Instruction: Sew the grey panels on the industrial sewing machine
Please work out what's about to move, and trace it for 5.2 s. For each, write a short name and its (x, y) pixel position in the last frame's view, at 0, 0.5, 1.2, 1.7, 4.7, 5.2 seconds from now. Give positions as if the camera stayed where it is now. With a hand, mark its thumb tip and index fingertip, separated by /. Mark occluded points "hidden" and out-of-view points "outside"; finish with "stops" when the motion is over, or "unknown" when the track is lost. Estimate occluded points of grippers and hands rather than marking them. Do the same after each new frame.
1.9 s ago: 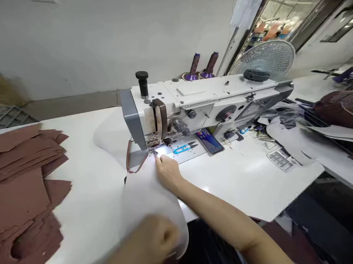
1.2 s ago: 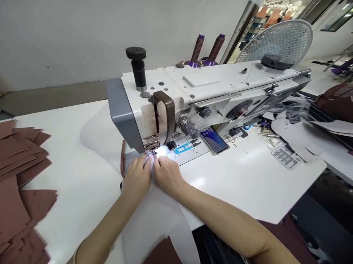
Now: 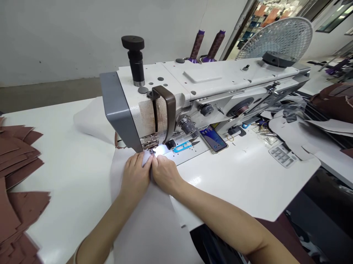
large curved grey panel: (146, 211) (145, 206) (145, 200) (142, 196) (136, 170) (136, 177)
grey panel with brown edging: (94, 122) (96, 123) (91, 114) stops

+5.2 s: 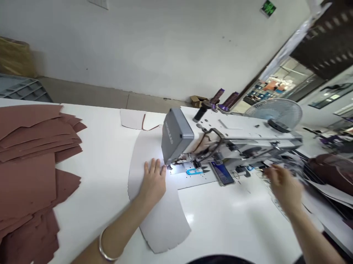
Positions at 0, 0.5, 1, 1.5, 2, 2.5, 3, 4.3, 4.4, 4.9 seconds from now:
large curved grey panel: (152, 187) (157, 195) (134, 223) (96, 234) (112, 187) (109, 181) (104, 186) (112, 180) stops
blue thread snips: (197, 171) (196, 170) (199, 182) (204, 189) (195, 185) (190, 192) (196, 168) (181, 170) (181, 168) (181, 166)
metal bobbin slide plate: (178, 169) (178, 169) (178, 169) (178, 169) (178, 169) (178, 169) (178, 169) (192, 169) hidden hidden
left hand: (161, 176)/(165, 166) (157, 181)/(163, 171) (137, 199)/(149, 186) (114, 217)/(126, 206) (153, 161)/(155, 152) (142, 161)/(146, 155) (138, 168)/(142, 162) stops
right hand: (270, 169)/(268, 167) (197, 173)/(195, 168) (201, 191)/(197, 185) (206, 192)/(202, 185) (204, 192)/(197, 183) (199, 188)/(197, 187) (201, 173)/(197, 172) (185, 175)/(184, 169) (184, 174)/(184, 170) (182, 168)/(181, 164)

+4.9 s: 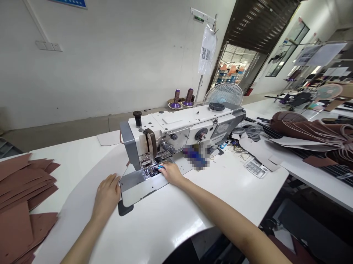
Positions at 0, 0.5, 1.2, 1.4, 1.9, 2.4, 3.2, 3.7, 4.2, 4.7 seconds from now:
blue thread snips: (160, 168) (159, 168) (161, 168) (161, 170) (163, 169) (207, 176) (204, 140) (201, 177) (210, 172) (229, 169)
empty silver bobbin: hidden hidden hidden (151, 173) (154, 171) (162, 179) (181, 206) hidden hidden hidden
bobbin wound with brown thread: (202, 136) (202, 136) (202, 136) (202, 136) (202, 136) (202, 136) (202, 135) (195, 168) (191, 173) (180, 184)
left hand: (116, 184)/(120, 177) (149, 182)/(150, 176) (151, 175)/(149, 176) (150, 175)/(149, 176) (151, 174)/(151, 172) (162, 181)/(161, 179) (184, 198)/(184, 198) (193, 179)/(190, 168) (193, 167)/(192, 169) (183, 177)/(180, 179)
right hand: (159, 169)/(159, 166) (161, 171)/(161, 164) (160, 174)/(161, 173) (162, 175)/(160, 175) (163, 173)/(163, 172) (204, 176)/(197, 172) (205, 139)/(202, 133) (200, 173)/(195, 163) (202, 169)/(201, 178) (227, 174)/(225, 172)

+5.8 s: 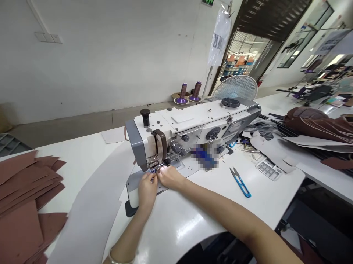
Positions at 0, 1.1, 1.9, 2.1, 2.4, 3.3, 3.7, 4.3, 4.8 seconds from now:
metal bobbin slide plate: (177, 164) (177, 164) (177, 164) (177, 164) (177, 164) (173, 165) (165, 170) stops
left hand: (156, 175)/(159, 177) (164, 187)/(168, 190) (153, 178)/(155, 181) (150, 178)/(153, 180) (146, 178)/(150, 179) (145, 177)/(149, 177) (147, 176)/(150, 175) (148, 172)/(148, 174) (144, 170)/(144, 171)
right hand: (160, 175)/(160, 175) (166, 172)/(161, 169) (159, 171)/(161, 170) (159, 171)/(162, 171) (159, 171)/(162, 172) (178, 166)/(176, 166) (172, 176)/(167, 173) (191, 172)/(187, 171) (243, 181)/(242, 181)

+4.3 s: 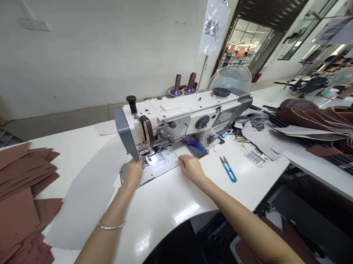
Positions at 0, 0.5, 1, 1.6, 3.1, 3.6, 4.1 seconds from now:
blue thread snips: (228, 169) (229, 165) (154, 178) (155, 173) (219, 132) (209, 129) (211, 130)
left hand: (141, 161)/(142, 163) (137, 159)/(137, 160) (133, 159)/(136, 160) (134, 159)/(137, 161) (209, 123)/(203, 128) (204, 128)/(198, 132) (204, 130)/(196, 135)
right hand: (182, 160)/(178, 159) (231, 168)/(230, 168) (161, 182)/(157, 176) (160, 177)/(158, 173) (213, 131)/(214, 125) (204, 126)/(204, 124) (210, 124)/(205, 125)

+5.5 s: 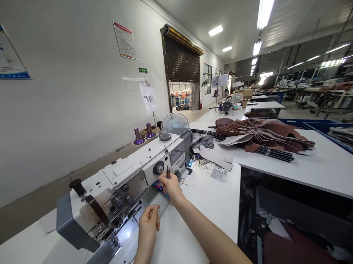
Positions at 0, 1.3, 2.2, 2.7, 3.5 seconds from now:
blue thread snips: hidden (171, 165) (167, 181) (166, 180) hidden
left hand: (160, 204)/(160, 210) (162, 206)/(162, 210) (163, 174)/(160, 177) (160, 175)/(159, 175) (160, 175)/(159, 174)

